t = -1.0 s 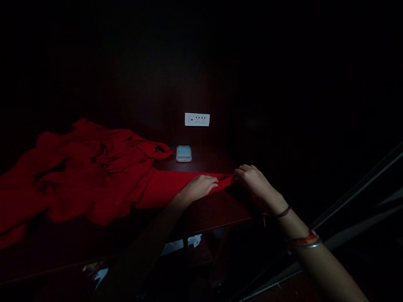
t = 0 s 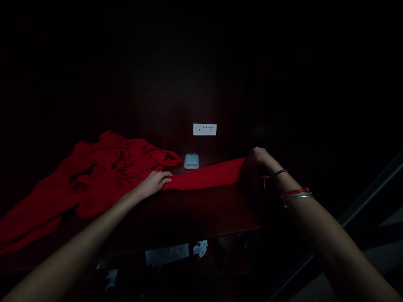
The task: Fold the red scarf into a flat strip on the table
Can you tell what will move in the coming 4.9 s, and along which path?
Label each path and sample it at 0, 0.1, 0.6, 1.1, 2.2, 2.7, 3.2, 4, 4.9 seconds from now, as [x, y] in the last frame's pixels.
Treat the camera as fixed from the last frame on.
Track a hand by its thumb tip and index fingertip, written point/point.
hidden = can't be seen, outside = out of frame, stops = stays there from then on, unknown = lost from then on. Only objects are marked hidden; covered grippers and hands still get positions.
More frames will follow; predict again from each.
red scarf: [178, 182] [176, 181] [168, 164] [171, 201] [162, 186] [157, 191] [154, 193] [163, 187] [164, 187]
left hand: [171, 180]/[174, 181] [166, 181]/[169, 180] [154, 164]/[162, 162] [188, 186]/[187, 186] [192, 189]/[190, 180] [144, 175]/[145, 167] [105, 184]/[106, 183] [155, 199]/[162, 196] [159, 200]/[161, 199]
right hand: [248, 160]/[246, 161] [244, 160]/[242, 161] [240, 145]/[239, 144] [239, 175]/[240, 177] [210, 184]/[211, 176] [184, 183]/[184, 172] unknown

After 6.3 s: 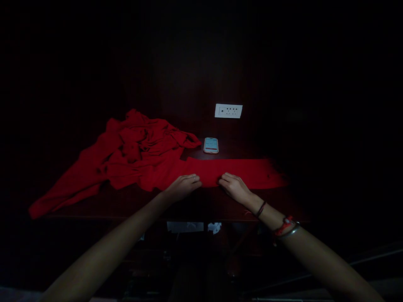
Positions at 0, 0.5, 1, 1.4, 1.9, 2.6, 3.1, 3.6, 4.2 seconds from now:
left hand: [197, 185]/[198, 188] [192, 190]/[200, 192] [205, 177]/[204, 167] [212, 182]/[208, 164] [212, 171]/[209, 162] [208, 172]/[204, 162] stops
right hand: [219, 184]/[220, 186] [224, 190]/[219, 192] [225, 177]/[226, 167] [221, 174]/[222, 164] [223, 171]/[223, 161] [215, 171]/[215, 162] [246, 165]/[249, 159] [246, 168]/[248, 162] [243, 169]/[244, 162]

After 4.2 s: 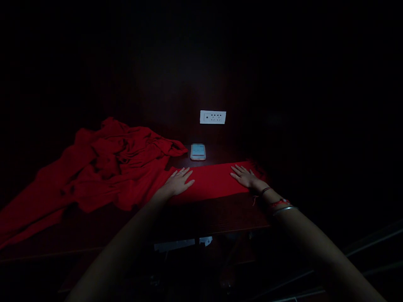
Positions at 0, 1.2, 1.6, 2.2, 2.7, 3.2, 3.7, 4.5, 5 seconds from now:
right hand: [230, 174]/[231, 167] [229, 173]/[230, 166] [196, 180]/[198, 170] [240, 175]/[247, 168] [216, 199]/[213, 184] [218, 199]/[216, 199] [213, 196]/[213, 196] [231, 198]/[228, 186] [255, 183]/[260, 173]

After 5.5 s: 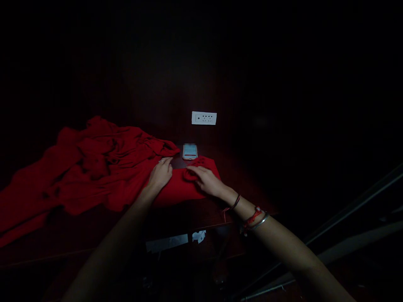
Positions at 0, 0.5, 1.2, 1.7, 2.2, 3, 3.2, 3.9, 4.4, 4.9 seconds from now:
red scarf: [166, 190] [160, 179] [159, 177] [165, 176] [163, 178] [162, 181] [162, 182] [162, 183] [162, 179] [162, 179]
left hand: [170, 165]/[173, 158] [189, 183]/[192, 172] [186, 187]/[183, 167] [187, 198]/[194, 185] [174, 196]/[182, 196] [172, 200]/[181, 203] [171, 200]/[175, 203] [172, 209]/[172, 211] [178, 199]/[180, 182] [177, 207]/[182, 191]
right hand: [199, 179]/[187, 167] [215, 179]/[216, 167] [221, 170]/[220, 169] [231, 174]/[233, 160] [233, 160]/[231, 152] [203, 198]/[204, 199] [204, 198]/[202, 198] [209, 202]/[203, 202] [213, 206]/[206, 193] unknown

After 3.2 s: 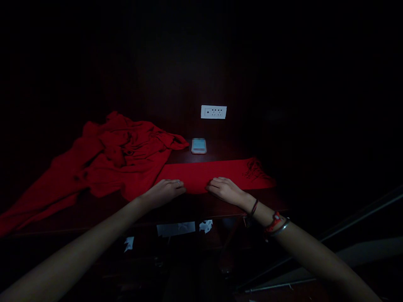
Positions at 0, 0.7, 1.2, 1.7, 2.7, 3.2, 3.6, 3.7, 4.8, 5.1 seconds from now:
left hand: [179, 190]/[183, 193] [180, 198]/[180, 200] [186, 190]/[188, 175] [185, 197]/[190, 182] [170, 192]/[176, 193] [178, 181]/[185, 181] [188, 182]/[188, 170] [185, 188]/[187, 172] [165, 187]/[171, 188] [153, 196]/[167, 195]
right hand: [210, 190]/[209, 190] [215, 194]/[209, 194] [219, 198]/[213, 186] unknown

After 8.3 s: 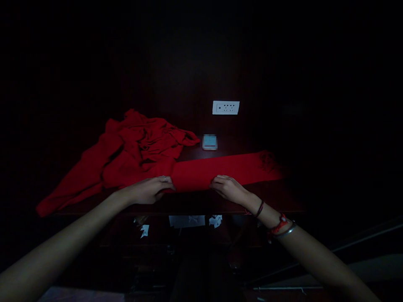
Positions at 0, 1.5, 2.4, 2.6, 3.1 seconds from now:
red scarf: [181, 174] [180, 164] stops
left hand: [165, 192]/[175, 193] [191, 173]/[195, 167] [193, 175]/[195, 177] [194, 175]/[194, 177] [190, 180]/[193, 183]
right hand: [212, 189]/[210, 189] [206, 173]/[210, 163] [210, 181]/[209, 179] [209, 182]/[208, 179] [212, 179]/[212, 181]

